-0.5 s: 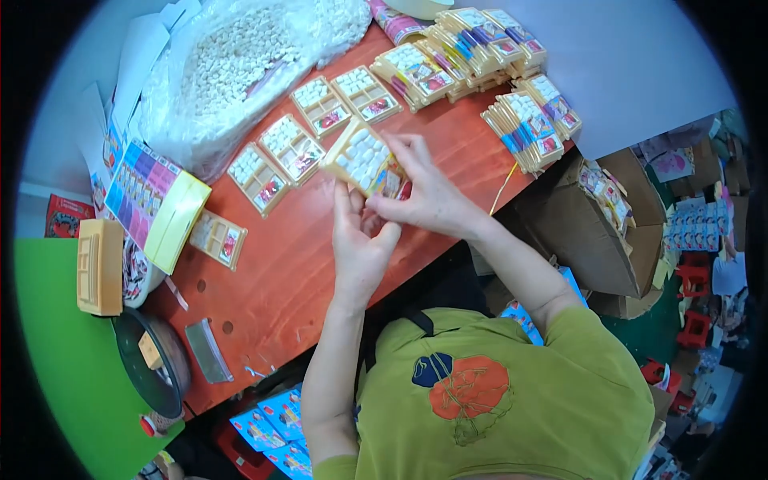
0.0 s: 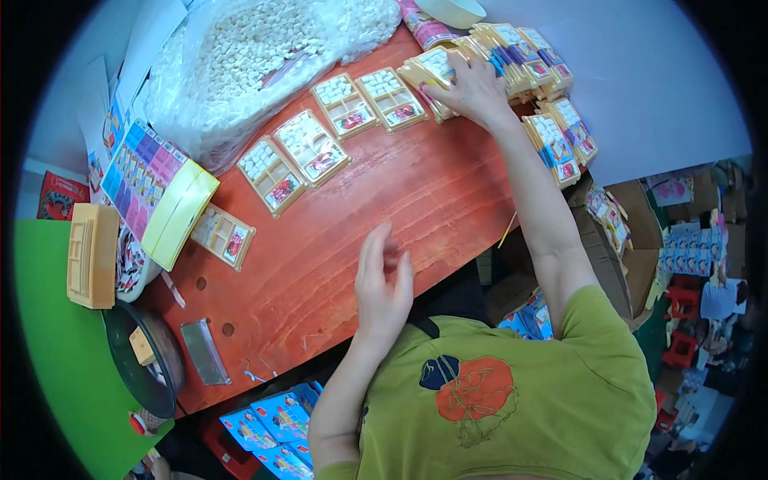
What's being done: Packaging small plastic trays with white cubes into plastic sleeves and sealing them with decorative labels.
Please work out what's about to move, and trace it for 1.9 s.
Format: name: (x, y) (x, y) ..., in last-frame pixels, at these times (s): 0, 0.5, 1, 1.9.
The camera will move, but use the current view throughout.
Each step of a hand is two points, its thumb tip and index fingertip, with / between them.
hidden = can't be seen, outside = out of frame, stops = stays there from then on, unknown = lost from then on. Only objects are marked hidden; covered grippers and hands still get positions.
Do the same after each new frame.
plastic tray of white cubes: (391, 98) (391, 98) (393, 104) (377, 214)
left hand: (405, 257)/(388, 226) (386, 286)/(376, 267) (379, 285)/(371, 269) (174, 246)/(171, 246)
right hand: (430, 90)/(455, 56) (422, 92)/(442, 49) (392, 141)/(397, 116) (219, 228)/(209, 210)

